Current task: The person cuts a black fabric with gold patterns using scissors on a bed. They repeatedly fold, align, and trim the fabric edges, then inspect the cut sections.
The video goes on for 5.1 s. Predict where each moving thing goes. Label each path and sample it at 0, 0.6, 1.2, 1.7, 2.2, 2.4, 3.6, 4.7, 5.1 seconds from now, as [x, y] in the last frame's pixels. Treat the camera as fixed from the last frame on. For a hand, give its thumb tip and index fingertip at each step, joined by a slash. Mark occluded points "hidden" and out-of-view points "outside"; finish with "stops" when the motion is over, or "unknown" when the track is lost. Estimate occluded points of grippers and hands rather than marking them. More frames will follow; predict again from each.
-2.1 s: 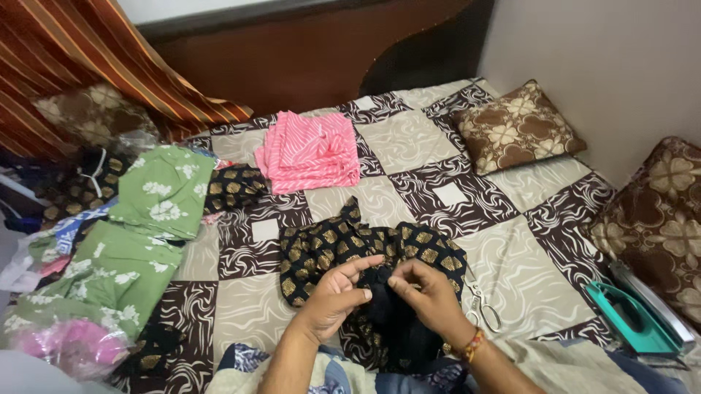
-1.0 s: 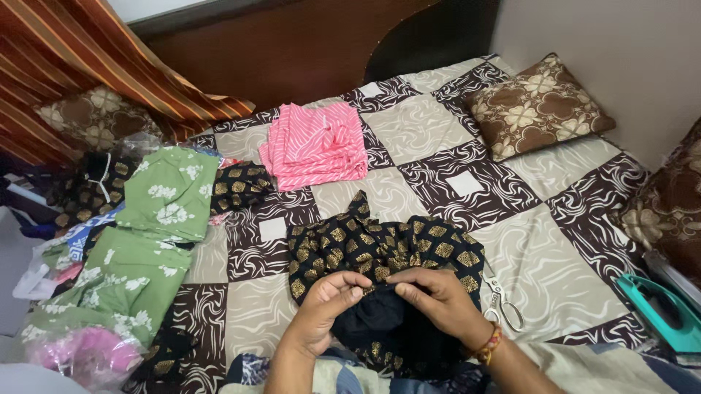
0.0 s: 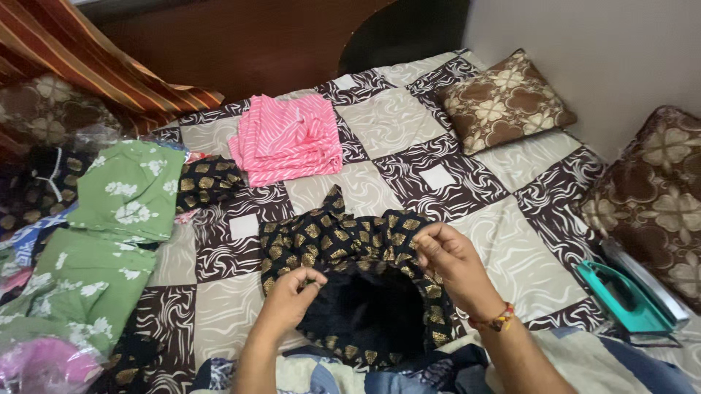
silver scissors: [471, 294] [471, 294] [471, 294] [471, 294] [471, 294] [471, 294] hidden hidden [518, 217]
large black fabric with gold pattern: [372, 287] [359, 318] [393, 320] [385, 332] [384, 318] [384, 315] [375, 355] [379, 318] [374, 324]
left hand: [323, 284]/[327, 280] [363, 283]/[365, 265] [363, 235]/[355, 223] [398, 278]/[397, 267] [355, 268]/[358, 260] [354, 260]/[360, 259] [374, 259]/[373, 258] [337, 244]/[346, 247] [341, 244]/[349, 247]
right hand: [423, 239]/[417, 244] [396, 206]/[389, 211] [630, 196]/[625, 213] [476, 180]/[462, 184] [516, 173]/[521, 168] [527, 216]/[533, 215] [305, 217]/[296, 196] [471, 302]/[484, 286] [499, 248]/[524, 228]

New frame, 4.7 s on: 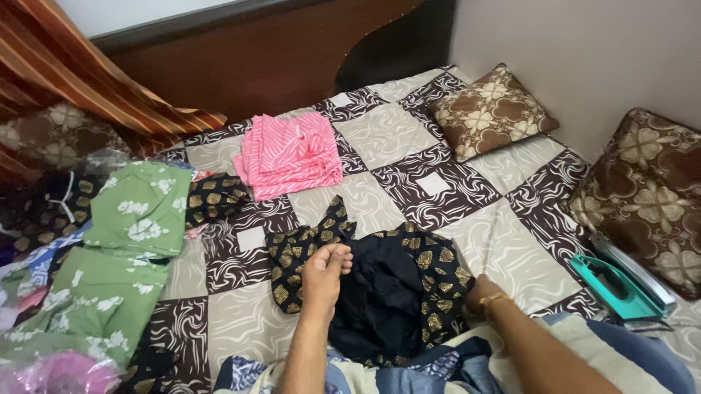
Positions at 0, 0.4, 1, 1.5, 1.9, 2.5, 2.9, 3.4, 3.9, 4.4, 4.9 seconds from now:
silver scissors: hidden [506, 215] [409, 276] [402, 274] [423, 282] [435, 263] [447, 249] [503, 241] [492, 257] [490, 278] [490, 278]
large black fabric with gold pattern: [394, 293] [390, 300] [385, 318] [382, 320] [415, 317] [484, 258] [484, 258] [484, 258] [389, 295] [368, 283] [385, 289]
left hand: [341, 247]/[350, 250] [345, 247]/[353, 250] [353, 248]/[360, 252] [355, 249]/[362, 253] [365, 237]/[368, 240] [616, 118]/[604, 119] [547, 142]/[590, 102] [426, 200]/[426, 184] [331, 293]/[315, 287] [305, 278]/[305, 266] [316, 268]/[315, 252]
right hand: [469, 300]/[481, 284] [492, 242]/[513, 224] [457, 296]/[436, 258] [444, 289]/[428, 257] [451, 301]/[439, 278] [434, 304]/[431, 285] [431, 304]/[431, 289] [480, 271]/[485, 255] [473, 282]/[481, 279] [449, 270]/[445, 273] [451, 264]/[450, 248]

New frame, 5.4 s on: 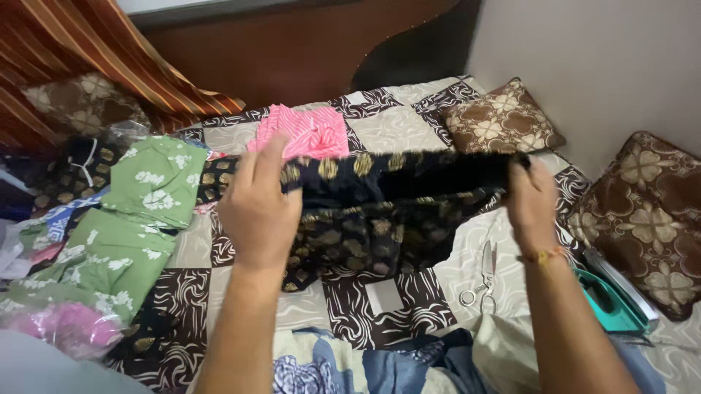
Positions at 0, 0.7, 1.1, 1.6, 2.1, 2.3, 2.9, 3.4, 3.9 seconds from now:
large black fabric with gold pattern: [383, 217] [383, 284] [371, 185] stops
small black fabric with gold pattern: [302, 240] [302, 240] [296, 247] [367, 281] [368, 270] [371, 263] [373, 269] [386, 271] [360, 300]
left hand: [286, 189]/[282, 150] [357, 183]/[348, 196] [315, 256]/[293, 220] [392, 294]/[384, 293] [366, 283]/[371, 260] [316, 261]/[323, 261] [389, 291]/[376, 264] [356, 256]/[361, 270] [349, 273]/[355, 274]
right hand: [508, 158]/[504, 163] [445, 223]/[420, 220] [409, 253]/[418, 228] [381, 274]/[380, 286] [390, 238]/[377, 247] [414, 239]/[403, 243] [404, 254]/[393, 247] [434, 238]/[423, 236] [412, 296]/[407, 295]

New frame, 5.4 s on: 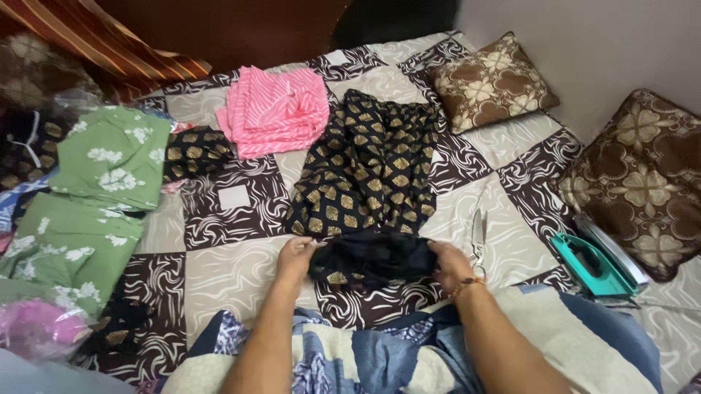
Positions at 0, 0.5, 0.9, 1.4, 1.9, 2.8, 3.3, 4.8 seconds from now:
small black fabric with gold pattern: [372, 259] [377, 261] [379, 269] [383, 276] [385, 280] [384, 278] [382, 281] [382, 283]
left hand: [314, 242]/[312, 238] [373, 303]/[383, 285] [360, 327]/[358, 326] [376, 253]/[371, 227] [380, 256]/[371, 239] [380, 255]/[362, 236] [370, 244]/[370, 239] [352, 235]/[364, 242]
right hand: [430, 241]/[424, 241] [429, 239]/[419, 241] [428, 239]/[420, 240] [408, 250]/[405, 257] [405, 259]/[404, 259] [391, 253]/[388, 259] [392, 256]/[388, 262] [453, 262]/[473, 256]

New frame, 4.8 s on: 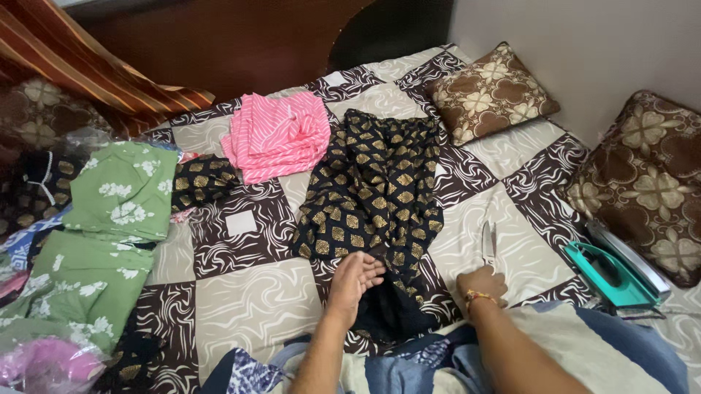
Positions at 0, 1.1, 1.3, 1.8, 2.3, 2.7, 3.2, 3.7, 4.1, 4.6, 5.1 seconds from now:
silver scissors: [489, 252] [496, 261] [496, 261] [496, 261] [496, 261] [496, 261] [496, 261] [496, 261] [485, 246] [487, 251] [447, 261]
left hand: [358, 255]/[371, 260] [355, 275]/[358, 271] [349, 269]/[345, 265] [391, 273]/[391, 255] [388, 269]/[391, 264] [384, 268]/[389, 268] [386, 270]/[390, 271] [387, 271]/[391, 273] [376, 267]/[380, 269] [363, 261]/[367, 264] [356, 257]/[363, 258]
right hand: [464, 275]/[484, 268] [413, 258]/[408, 254] [412, 259]/[404, 257] [405, 267]/[395, 268] [398, 270]/[393, 270] [390, 292]/[395, 264] [407, 268]/[401, 274] [456, 241]/[461, 232] [479, 265]/[491, 265] [468, 280]/[479, 267] [446, 276]/[462, 246]

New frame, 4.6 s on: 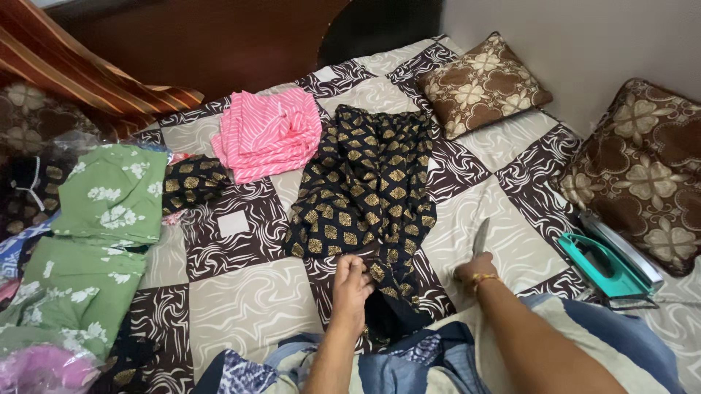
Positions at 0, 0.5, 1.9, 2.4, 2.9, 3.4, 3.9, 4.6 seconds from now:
silver scissors: [480, 246] [423, 268] [403, 350] [450, 290] [418, 358] [418, 358] [418, 358] hidden
small black fabric with gold pattern: [391, 295] [391, 302] [391, 305] [393, 302] [388, 307] [390, 307] [388, 312] [388, 305]
left hand: [357, 260]/[361, 262] [349, 256]/[356, 257] [366, 257]/[372, 259] [363, 258]/[370, 259] [371, 259]/[378, 261] [379, 267]/[377, 267] [365, 263]/[362, 263] [363, 260]/[366, 262]
right hand: [464, 274]/[475, 262] [439, 273]/[455, 242] [458, 311]/[454, 275] [454, 297]/[460, 283] [397, 274]/[397, 280] [412, 260]/[416, 270] [428, 282]/[430, 283] [406, 256]/[409, 250]

